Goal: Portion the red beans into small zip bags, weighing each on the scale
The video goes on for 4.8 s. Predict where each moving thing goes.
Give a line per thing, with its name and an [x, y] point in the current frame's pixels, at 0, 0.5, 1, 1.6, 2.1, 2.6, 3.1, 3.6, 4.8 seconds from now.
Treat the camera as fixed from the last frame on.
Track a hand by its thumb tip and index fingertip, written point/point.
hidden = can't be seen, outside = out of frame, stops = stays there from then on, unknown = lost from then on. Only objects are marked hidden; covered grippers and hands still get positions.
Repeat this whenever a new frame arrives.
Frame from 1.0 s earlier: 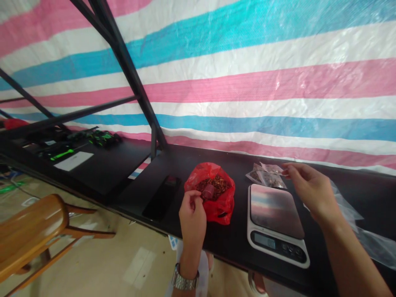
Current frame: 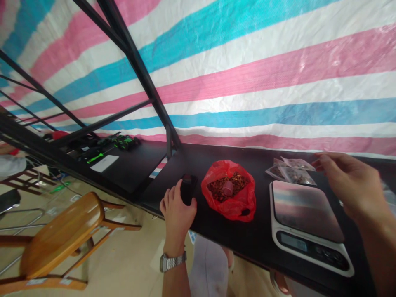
black smartphone: [182, 193] [184, 194] [183, 195] [192, 199] [185, 200] [185, 199] [184, 200] [184, 201] [195, 204]
left hand: [189, 198]/[180, 181] [191, 193]/[182, 180] [195, 192]/[182, 180] [204, 193]/[204, 187] [188, 219]/[196, 217] [175, 209]/[178, 194] [175, 220]/[177, 216] [172, 219]/[171, 203] [196, 219]/[188, 205]
right hand: [321, 152]/[313, 162] [327, 153]/[319, 162] [333, 152]/[323, 157] [375, 153]/[364, 155] [374, 159]/[366, 162] [360, 158]/[348, 159] [316, 169]/[309, 168] [317, 170]/[307, 169] [320, 173]/[311, 171]

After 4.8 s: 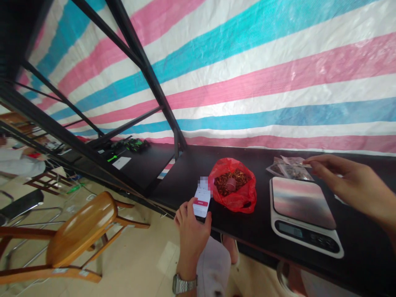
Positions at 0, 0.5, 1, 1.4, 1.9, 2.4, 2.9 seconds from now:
left hand: [203, 211]/[196, 199] [199, 209]/[191, 197] [197, 208]/[191, 198] stops
right hand: [310, 166]/[305, 166] [316, 166]/[310, 165] [322, 167]/[316, 166] [322, 166]/[315, 164] [321, 164]/[314, 164] [291, 176]/[281, 176] [300, 173]/[288, 172]

